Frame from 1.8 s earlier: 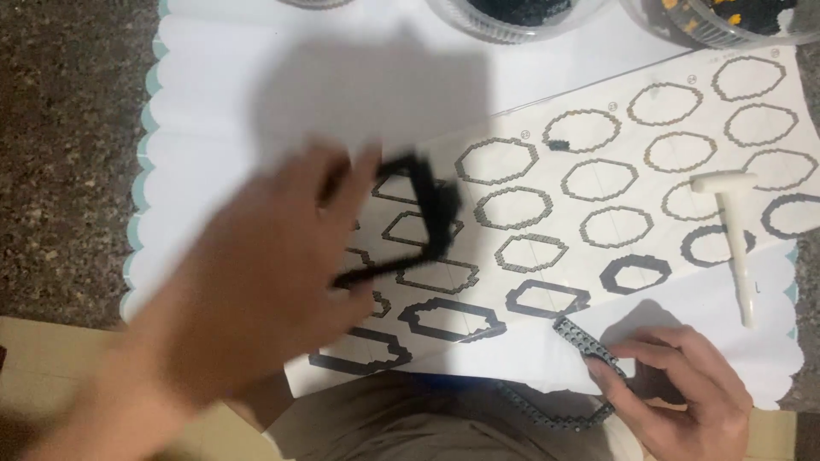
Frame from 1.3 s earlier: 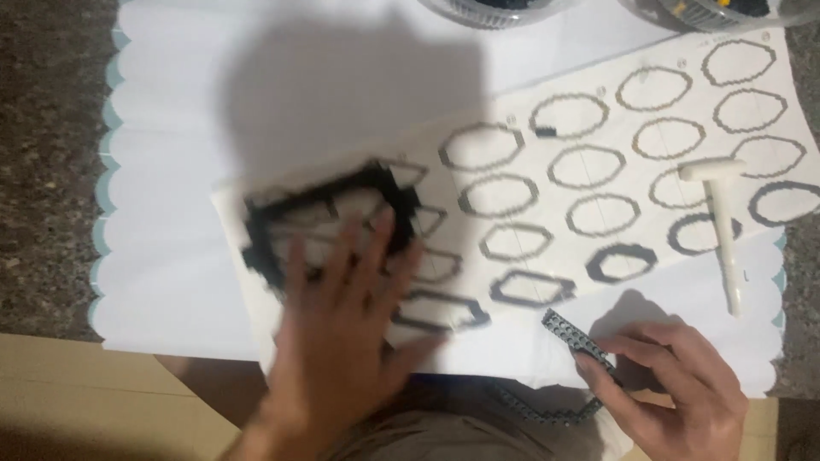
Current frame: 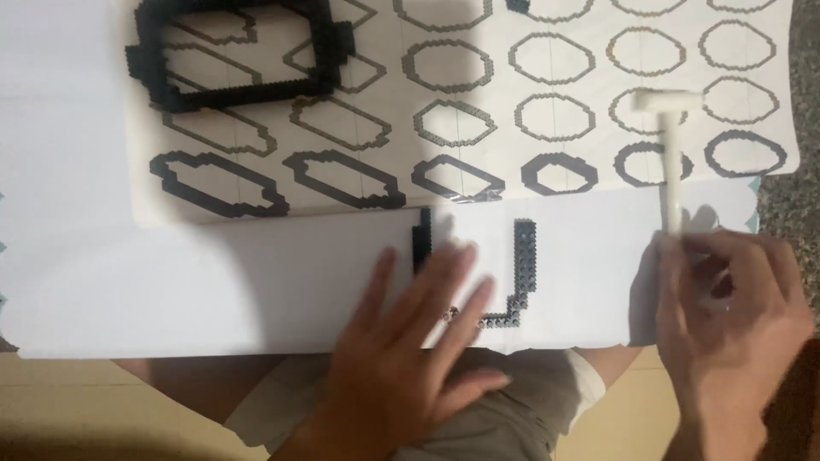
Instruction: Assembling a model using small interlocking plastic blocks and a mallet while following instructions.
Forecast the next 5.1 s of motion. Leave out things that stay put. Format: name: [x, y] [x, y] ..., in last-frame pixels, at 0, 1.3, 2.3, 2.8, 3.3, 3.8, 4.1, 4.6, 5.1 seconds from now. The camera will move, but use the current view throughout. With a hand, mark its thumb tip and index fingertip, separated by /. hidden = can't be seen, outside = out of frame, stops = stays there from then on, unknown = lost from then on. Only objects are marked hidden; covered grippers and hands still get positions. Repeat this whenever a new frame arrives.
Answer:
U-shaped black block assembly: [484, 319] [492, 309] [481, 312] [485, 306] [482, 314] [478, 307] [508, 308] [493, 316] [492, 331]
white plastic mallet: [671, 166] [589, 313] hidden hidden hidden [749, 163] [740, 164] stops
left hand: [514, 376]/[488, 283] [493, 306]/[451, 241] [482, 312]/[441, 245] [487, 308]/[447, 241] [490, 308]/[447, 267] [495, 327]/[464, 314] [528, 315]/[502, 325] [320, 262]/[302, 234] [361, 257]/[307, 168]
right hand: [673, 241]/[691, 251] [603, 428]/[593, 454] unknown

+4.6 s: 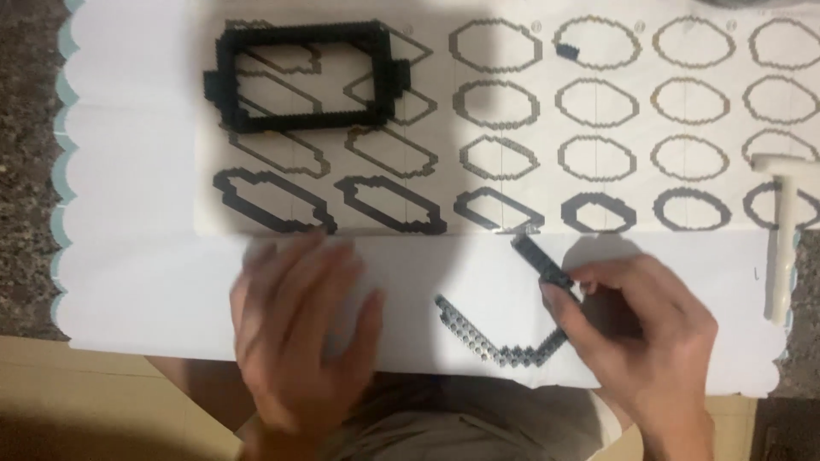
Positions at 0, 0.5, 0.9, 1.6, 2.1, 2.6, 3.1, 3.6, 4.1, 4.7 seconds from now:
U-shaped black block assembly: [532, 353] [532, 369] [656, 216] [586, 181] [666, 183] [662, 148] [659, 147] [684, 183] [685, 144] [664, 114]
left hand: [375, 290]/[361, 263] [413, 287]/[370, 201] [495, 141]/[466, 128] [490, 143]/[500, 121] [505, 189]/[497, 171] [488, 198]/[498, 142] [485, 190]/[502, 143] [490, 178]/[506, 137] [487, 189]/[502, 142] [489, 188]/[503, 142]
right hand: [549, 290]/[575, 285] [546, 299]/[572, 292] [623, 149]/[635, 126] [581, 188]/[575, 176] [590, 191]/[582, 179] [628, 133]/[608, 156] [613, 146]/[599, 152] [611, 185]/[566, 141] [623, 132]/[595, 150] [609, 91]/[558, 132]

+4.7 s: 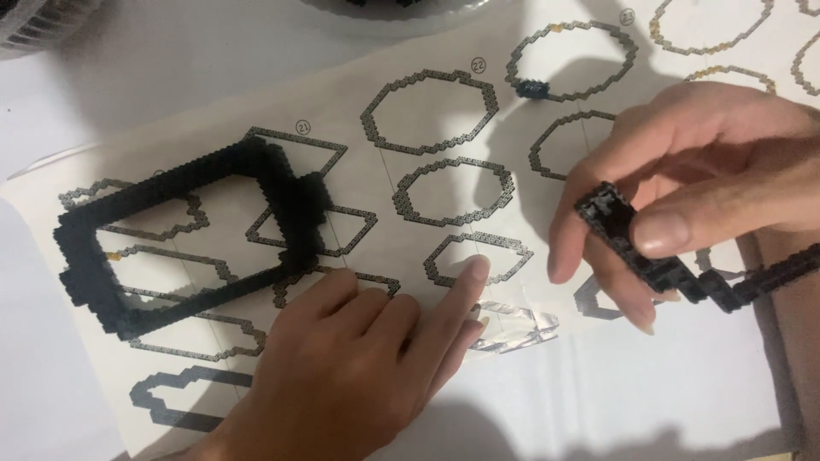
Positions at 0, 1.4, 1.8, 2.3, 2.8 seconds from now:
U-shaped black block assembly: [750, 288] [777, 227] [784, 221] [674, 285] [620, 277]
left hand: [476, 319]/[477, 263] [481, 314]/[484, 264] [479, 314]/[486, 264] [478, 312]/[488, 262] [486, 322]/[467, 292]
right hand: [634, 246]/[558, 280] [591, 197]/[547, 261] [621, 183]/[574, 218] [567, 180]/[561, 151] [563, 218]/[556, 195]

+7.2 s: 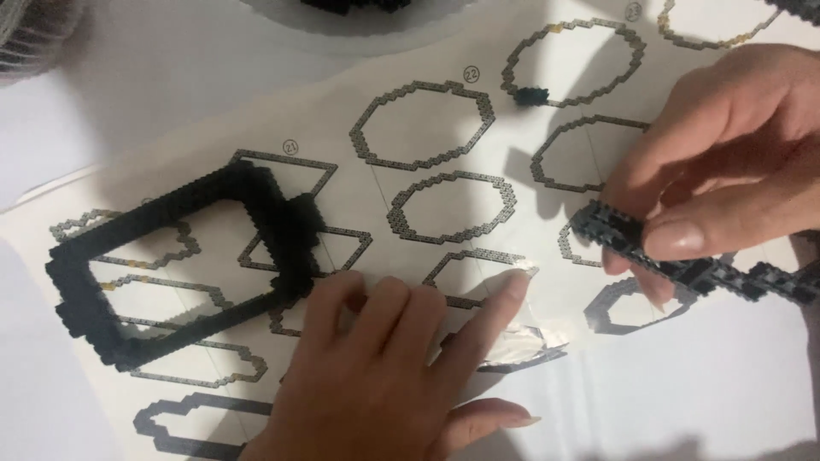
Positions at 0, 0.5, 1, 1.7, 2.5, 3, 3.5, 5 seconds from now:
U-shaped black block assembly: hidden hidden [753, 291] [762, 316] [666, 356] [686, 320] stops
left hand: [534, 423]/[509, 275] [539, 425]/[487, 277] [543, 420]/[483, 271] [502, 424]/[486, 274] [540, 455]/[489, 304] outside/[495, 288] [536, 430]/[488, 271] [484, 405]/[519, 394]

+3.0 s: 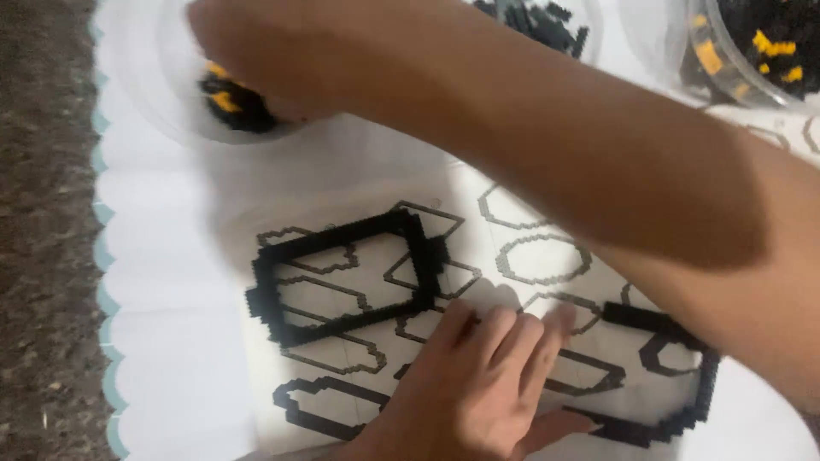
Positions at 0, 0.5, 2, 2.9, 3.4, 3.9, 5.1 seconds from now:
U-shaped black block assembly: [705, 384] [705, 384] [705, 384] [619, 397] [607, 413] [611, 417] [595, 412]
left hand: [600, 422]/[567, 306] [585, 423]/[557, 299] [566, 370]/[585, 372] [546, 363]/[560, 350] [544, 369]/[556, 359] [530, 360]/[551, 374] [526, 360]/[540, 374]

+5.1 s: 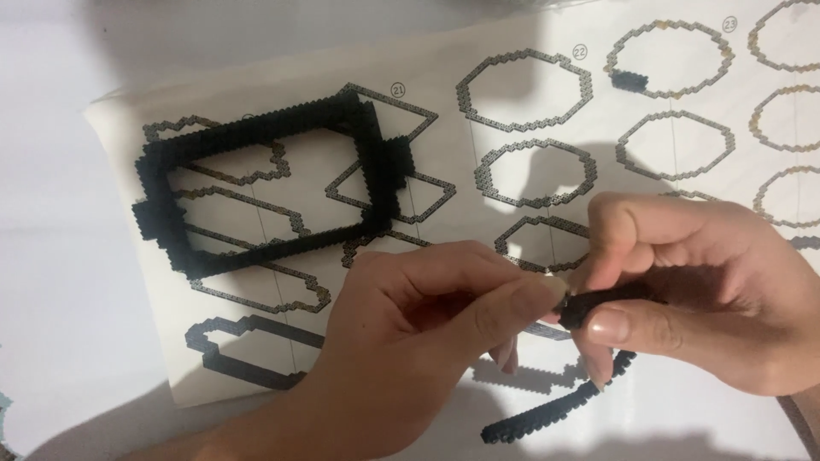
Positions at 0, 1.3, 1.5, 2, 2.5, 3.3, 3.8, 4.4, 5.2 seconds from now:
U-shaped black block assembly: [619, 364] [601, 353] [601, 353] [613, 353] [679, 333] [676, 431] outside [717, 425] [597, 265]
left hand: [541, 296]/[556, 314] [536, 290]/[550, 313] [533, 292]/[549, 312] [535, 291]/[548, 308] [587, 337]/[587, 321] [579, 330]/[565, 339] [576, 340]/[598, 318] [540, 292]/[554, 269] [608, 296]/[612, 293]
right hand: [587, 318]/[609, 330] [579, 321]/[609, 318] [579, 320]/[607, 321] [575, 314]/[598, 321] [573, 343]/[610, 340] [609, 364]/[628, 349] outside outside [581, 306]/[585, 288]

